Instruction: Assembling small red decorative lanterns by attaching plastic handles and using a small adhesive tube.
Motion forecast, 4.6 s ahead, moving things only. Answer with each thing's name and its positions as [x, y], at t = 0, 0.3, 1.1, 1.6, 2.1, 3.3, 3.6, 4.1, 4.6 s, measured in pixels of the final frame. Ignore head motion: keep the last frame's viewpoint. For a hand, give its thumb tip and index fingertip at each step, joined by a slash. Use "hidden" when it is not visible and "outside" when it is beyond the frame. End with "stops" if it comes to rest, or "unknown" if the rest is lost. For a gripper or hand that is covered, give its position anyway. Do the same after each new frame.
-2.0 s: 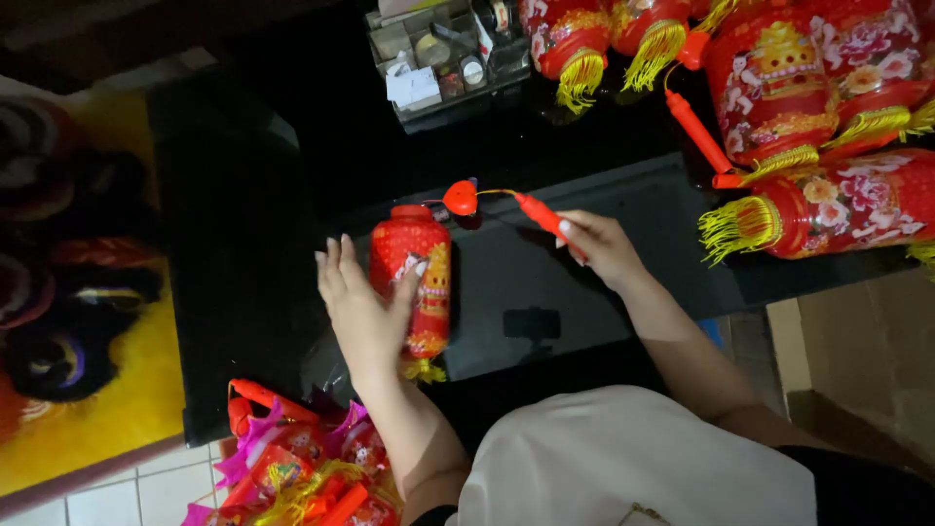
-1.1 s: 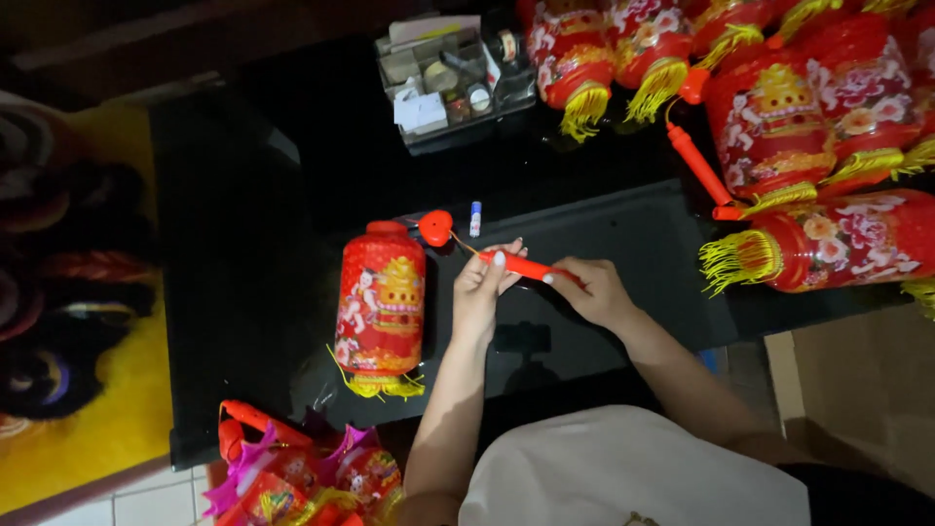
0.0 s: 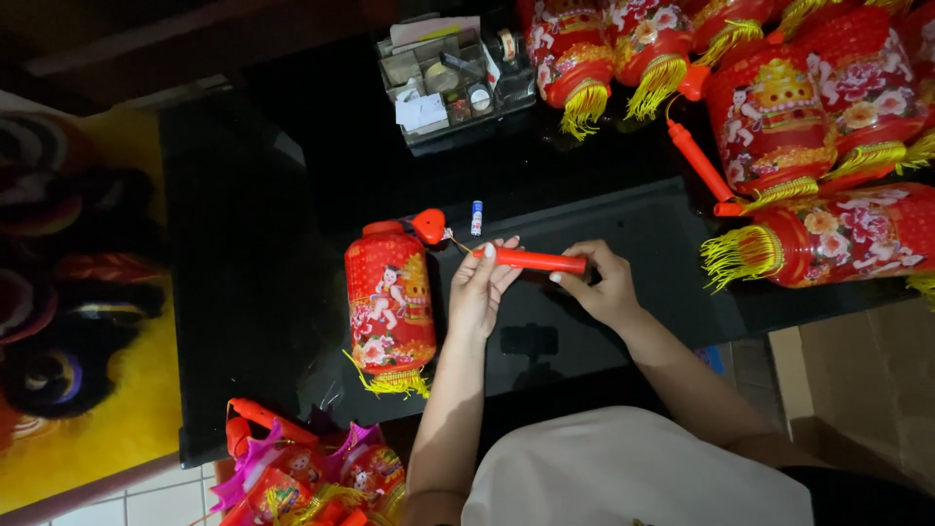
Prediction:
red plastic handle tube: [538, 262] [534, 258] [537, 266] [534, 265] [540, 287] [478, 273] [470, 276] [480, 276] [478, 256]
small blue and white battery: [443, 239] [443, 239] [443, 239] [443, 239] [443, 239] [443, 239] [443, 239] [455, 216] [489, 167]
left hand: [490, 246]/[501, 239] [490, 246]/[500, 239] [485, 246]/[499, 238] [493, 247]/[506, 241] [498, 249]/[501, 273] [454, 250]/[467, 259] [445, 248]/[465, 255] [459, 243]/[477, 256] [456, 224]/[471, 238]
right hand: [556, 273]/[568, 255] [563, 259]/[570, 270] [547, 285]/[553, 260] [552, 278]/[546, 271] [554, 295]/[548, 292] [514, 271]/[508, 259] [466, 243]/[433, 204] [471, 224]/[469, 217] [502, 176]/[498, 165]

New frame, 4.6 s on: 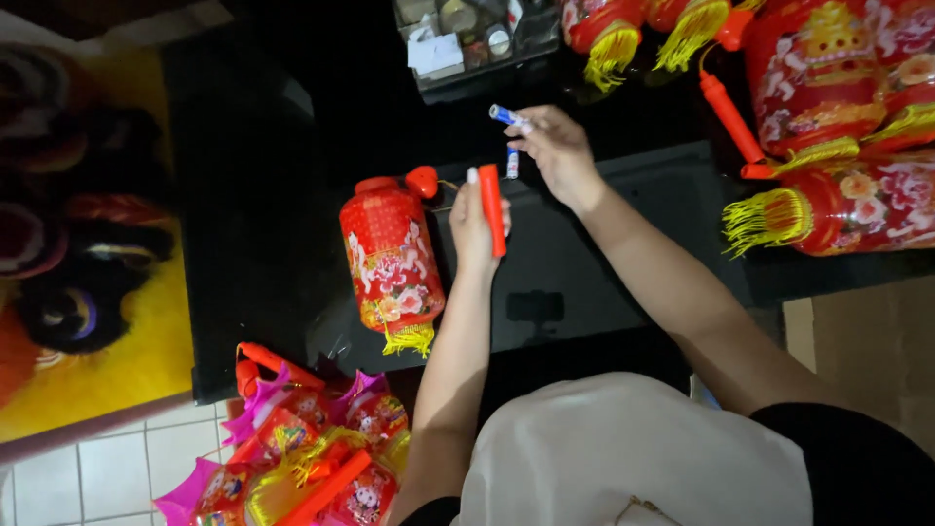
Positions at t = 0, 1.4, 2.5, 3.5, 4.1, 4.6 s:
red plastic handle tube: [492, 210] [502, 201] [504, 202] [536, 205] [517, 191] [520, 187]
small blue and white battery: [513, 161] [513, 161] [529, 155] [558, 176] [529, 155] [527, 158]
left hand: [471, 176]/[486, 191] [490, 169]/[489, 196] [487, 168]/[498, 195] [530, 183]/[517, 210] [510, 176]/[499, 201] [516, 176]/[500, 202]
right hand: [522, 127]/[518, 114] [514, 140]/[504, 127] [523, 157]/[517, 151] [539, 164]/[552, 171] [522, 148]/[520, 146] [516, 150]/[517, 158]

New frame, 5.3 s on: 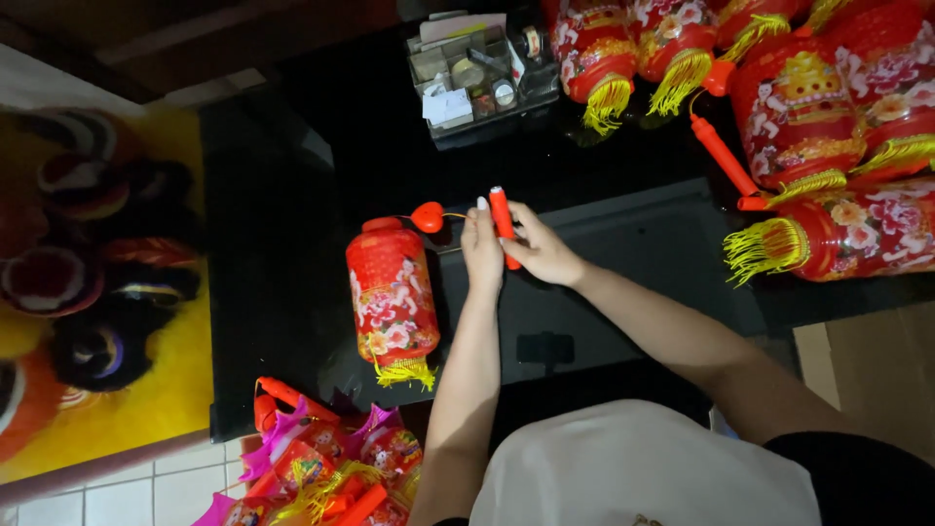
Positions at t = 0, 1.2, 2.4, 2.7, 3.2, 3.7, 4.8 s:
red plastic handle tube: [504, 228] [533, 208] [541, 209] [538, 207] [546, 211] [545, 211] [540, 222]
left hand: [480, 205]/[494, 224] [499, 185]/[496, 181] [514, 192]/[507, 177] [509, 191]/[499, 180] [519, 200]/[509, 192] [514, 197]/[509, 184] [506, 191]/[502, 176]
right hand: [500, 241]/[492, 203] [530, 215]/[526, 198] [543, 218]/[540, 206] [540, 217]/[535, 206] [542, 219]/[540, 204] [541, 220]/[539, 202] [539, 228]/[536, 223]

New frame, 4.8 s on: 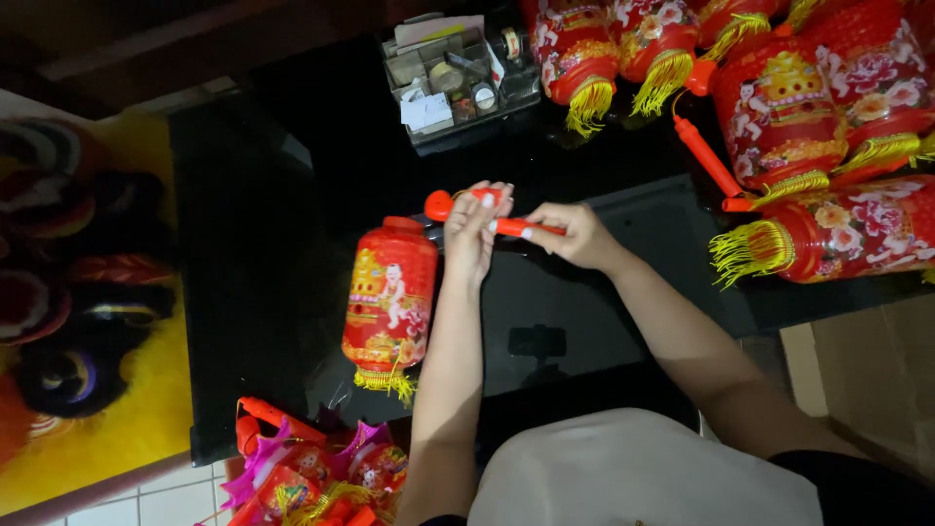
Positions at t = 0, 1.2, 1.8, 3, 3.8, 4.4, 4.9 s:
red plastic handle tube: [527, 229] [528, 220] [532, 223] [534, 230] [530, 224] [534, 232] [553, 232]
left hand: [492, 199]/[488, 183] [507, 206]/[495, 192] [513, 210]/[503, 190] [513, 216]/[508, 189] [513, 213]/[506, 187] [525, 221]/[516, 190] [528, 228]/[518, 190]
right hand: [526, 236]/[524, 231] [526, 227]/[522, 214] [529, 228]/[528, 212] [528, 221]/[520, 216] [526, 230]/[518, 219] [532, 214]/[531, 251] [548, 213]/[544, 238]

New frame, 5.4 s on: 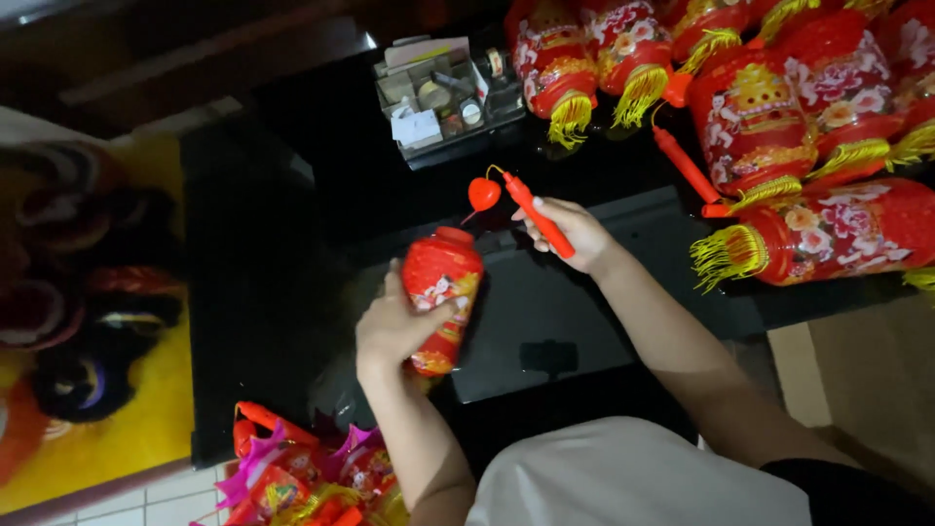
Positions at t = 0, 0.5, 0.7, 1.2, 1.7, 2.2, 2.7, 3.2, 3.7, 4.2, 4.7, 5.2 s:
red lantern with yellow tassel: [438, 300] [468, 275] [471, 285] [475, 287] [510, 298] [523, 325] [485, 279] [453, 277] [357, 269] stops
red plastic handle tube: [544, 221] [536, 250] [531, 267] [528, 263] [566, 265] [585, 282] [560, 276] [531, 266] [538, 248] [537, 245] [525, 226] [527, 225]
left hand: [461, 308]/[397, 263] [428, 257]/[461, 250] [436, 274]/[461, 259] [449, 286]/[459, 259] [516, 322]/[471, 252] [522, 337]/[458, 280] [529, 335]/[420, 250] [435, 247]/[430, 254] [554, 286]/[514, 246] [510, 217]/[515, 204] [490, 217]/[493, 204] [487, 217]/[491, 206]
right hand: [534, 203]/[522, 214] [532, 226]/[519, 237] [525, 247]/[509, 252] [522, 251]/[512, 253] [557, 282]/[550, 255] [615, 344]/[588, 322] [558, 286]/[544, 256] [519, 247]/[511, 252] [527, 237]/[516, 230] [533, 227]/[525, 247] [541, 228]/[546, 232] [539, 227]/[549, 238]

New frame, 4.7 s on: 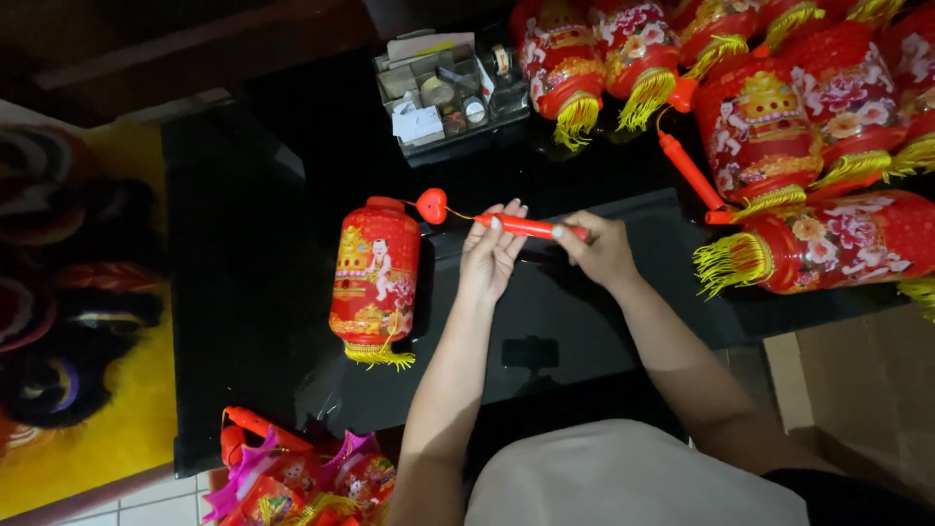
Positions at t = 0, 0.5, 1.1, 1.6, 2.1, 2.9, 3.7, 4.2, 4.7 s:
red plastic handle tube: [536, 229] [538, 228] [538, 230] [535, 234] [530, 230] [532, 236] [512, 256] [570, 171] [504, 228]
left hand: [500, 220]/[503, 207] [497, 220]/[501, 208] [498, 220]/[501, 209] [499, 218]/[501, 210] [492, 213]/[499, 209] [489, 209]/[500, 212] [490, 212]/[510, 208] [492, 210]/[510, 206] [471, 214]/[487, 200]
right hand: [552, 232]/[557, 235] [551, 231]/[560, 242] [553, 231]/[562, 249] [551, 234]/[559, 245] [549, 238]/[548, 234] [543, 247]/[546, 237] [510, 266]/[510, 239] [576, 144]/[585, 111] [489, 243]/[492, 214]

